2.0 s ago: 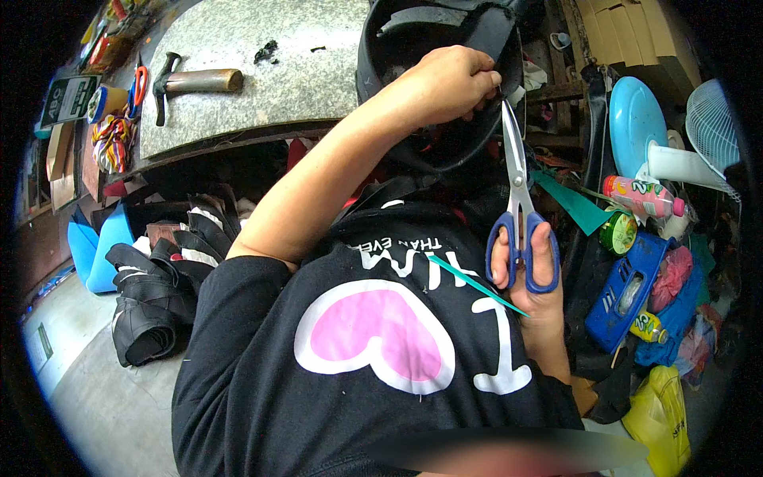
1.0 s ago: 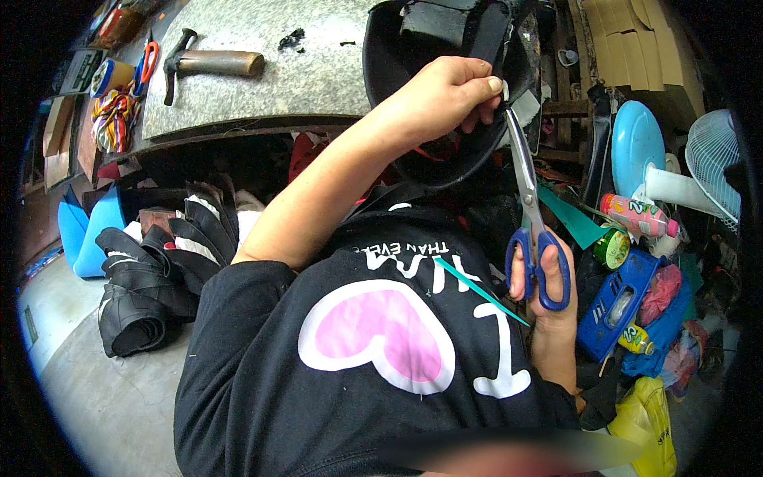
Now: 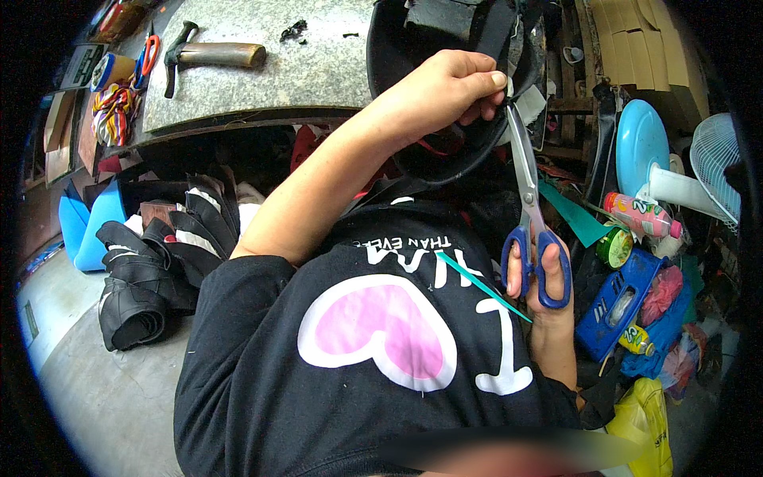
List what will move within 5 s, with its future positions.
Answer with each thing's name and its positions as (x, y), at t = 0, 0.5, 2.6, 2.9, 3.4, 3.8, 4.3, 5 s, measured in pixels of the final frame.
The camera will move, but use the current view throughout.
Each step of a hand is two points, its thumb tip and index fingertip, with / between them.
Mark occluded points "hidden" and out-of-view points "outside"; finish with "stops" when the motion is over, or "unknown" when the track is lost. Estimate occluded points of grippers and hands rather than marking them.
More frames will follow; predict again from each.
blue-handled scissors: (531, 203) (533, 204) (571, 116) (580, 110) (606, 141) (660, 165) (496, 52) outside
black leather shoe upper with white lining: (453, 72) (454, 73) (461, 68) (463, 83) (486, 85) (455, 71) (434, 86) (456, 91)
left hand: (509, 80)/(499, 104) (509, 77)/(499, 104) (510, 144)/(514, 110) (490, 177)/(533, 164) (481, 76)/(494, 62) (476, 100)/(509, 69) (489, 168)/(495, 146) (396, 175)/(431, 154)
right hand: (561, 251)/(516, 250) (565, 255)/(516, 252) (539, 142)/(542, 120) (529, 134)/(552, 122) (562, 157)/(575, 143) (610, 157)/(626, 157) (500, 90)/(521, 46) (494, 23)/outside

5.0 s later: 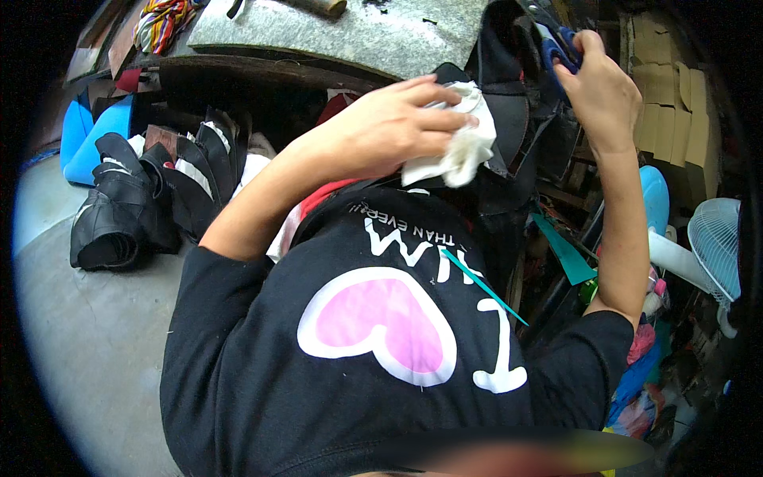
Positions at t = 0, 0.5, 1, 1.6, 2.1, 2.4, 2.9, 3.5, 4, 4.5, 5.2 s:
blue-handled scissors: (548, 30) (544, 50) (576, 62) (578, 60) (562, 144) (532, 181) (532, 184) (537, 178) (541, 179) (540, 185) (537, 191)
left hand: (430, 158)/(471, 147) (472, 110)/(466, 69) (455, 114)/(458, 99) (430, 96)/(472, 86) (429, 102)/(477, 87) (427, 106)/(472, 77) (418, 118)/(474, 91) (423, 112)/(477, 73) (422, 114)/(475, 71) (428, 119)/(479, 79) (426, 122)/(481, 87)
right hand: (554, 57)/(578, 40) (554, 78)/(576, 65) (570, 76)/(583, 67) (561, 82)/(572, 83) (592, 196)/(560, 195) (562, 210)/(544, 230) (546, 205)/(548, 230) (570, 205)/(551, 226) (578, 213)/(552, 229) (561, 212)/(554, 233) (539, 229)/(550, 233)

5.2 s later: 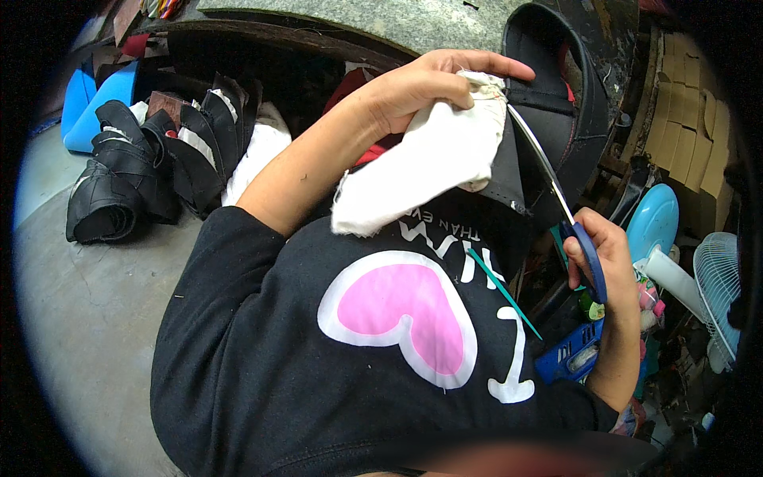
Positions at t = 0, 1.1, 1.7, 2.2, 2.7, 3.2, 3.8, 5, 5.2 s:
blue-handled scissors: (561, 200) (563, 206) (567, 203) (559, 202) (560, 200) (639, 130) (712, 175) hidden hidden
black leather shoe upper with white lining: (546, 119) (538, 122) (539, 122) (539, 123) (542, 118) (556, 133) (543, 145) (498, 25) (488, 34)
left hand: (459, 114)/(519, 84) (493, 123)/(517, 72) (492, 120)/(525, 77) (494, 120)/(523, 74) (492, 117)/(527, 68) (507, 123)/(545, 77) (507, 117)/(512, 89) outside outside
right hand: (558, 241)/(568, 244) (566, 249)/(569, 251) (601, 248)/(568, 254) (553, 248)/(573, 242) (552, 245)/(569, 241) (593, 162)/(612, 141) (667, 152)/(676, 144) (587, 27)/(584, 14) (569, 33)/(571, 21)

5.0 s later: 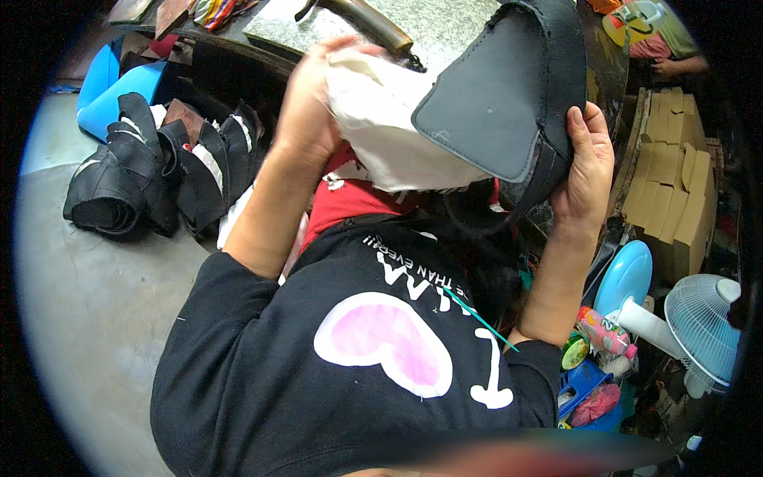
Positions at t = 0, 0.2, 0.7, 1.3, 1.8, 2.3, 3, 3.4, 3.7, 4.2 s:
blue-handled scissors: hidden hidden (578, 176) (578, 176) (578, 176) (578, 176) hidden hidden hidden (560, 145)
black leather shoe upper with white lining: (501, 107) (491, 112) (532, 120) (508, 136) (495, 147) (499, 143) (508, 154) (505, 156) (506, 155) (480, 146)
left hand: (350, 54)/(362, 39) (372, 46)/(382, 18) (517, 151)/(518, 121) (508, 134)/(513, 92) (501, 113)/(515, 111) (521, 106)/(528, 105) (530, 121)/(527, 103) (528, 122)/(525, 105) (520, 126)/(520, 104) (479, 107)/(485, 92)
right hand: (572, 109)/(572, 97) (557, 115)/(560, 103) (557, 130)/(549, 111) (561, 139)/(569, 132) (565, 132)/(564, 122) (545, 156)/(558, 144) (544, 165)/(554, 165) (553, 159)/(549, 160) (566, 157)/(555, 157) (563, 184)/(578, 174)

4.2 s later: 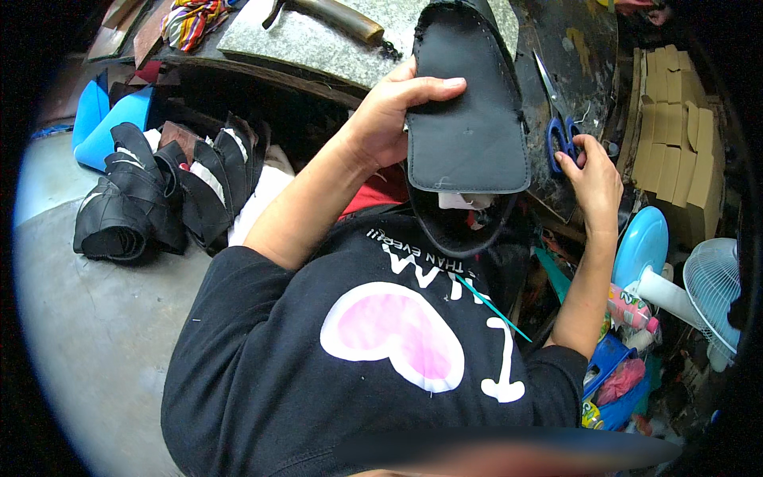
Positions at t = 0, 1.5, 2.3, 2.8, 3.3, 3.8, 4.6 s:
blue-handled scissors: (557, 113) (546, 199) (606, 146) (570, 124) (591, 126) (558, 115) (523, 184)
black leather shoe upper with white lining: (467, 125) (470, 135) (495, 157) (482, 129) (484, 125) (457, 118) (453, 124)
left hand: (458, 84)/(465, 68) (467, 102)/(467, 91) (495, 127)/(491, 120) (502, 105)/(482, 80) (472, 155)/(477, 70) (487, 142)/(474, 92) (482, 118)/(479, 104)
right hand: (566, 155)/(580, 142) (582, 263)/(515, 235) (551, 169)/(563, 156) (505, 158)/(542, 132) (527, 141)/(561, 132) (489, 143)/(530, 123) (543, 250)/(495, 214)

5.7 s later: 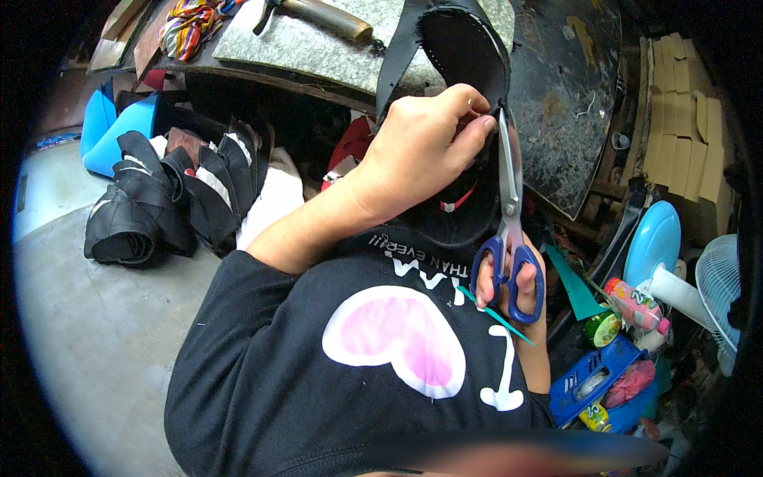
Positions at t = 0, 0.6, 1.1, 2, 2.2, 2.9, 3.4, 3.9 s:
blue-handled scissors: (510, 215) (509, 209) (507, 211) (492, 226) (485, 229) (483, 225) (501, 223) (535, 216)
black leather shoe upper with white lining: (453, 113) (452, 110) (452, 110) (446, 120) (436, 120) (434, 120) (442, 120) (460, 118)
left hand: (490, 123)/(484, 106) (489, 126)/(485, 106) (488, 136)/(486, 118) (460, 108)/(460, 104) (437, 103)/(437, 104) (441, 109)/(439, 107) (468, 110)/(464, 104) (495, 109)/(512, 66)
right hand: (535, 273)/(487, 246) (533, 266)/(484, 240) (519, 261)/(490, 246) (476, 271)/(490, 256) (484, 290)/(486, 257) (484, 286)/(484, 256) (510, 274)/(489, 250) (559, 272)/(504, 248)

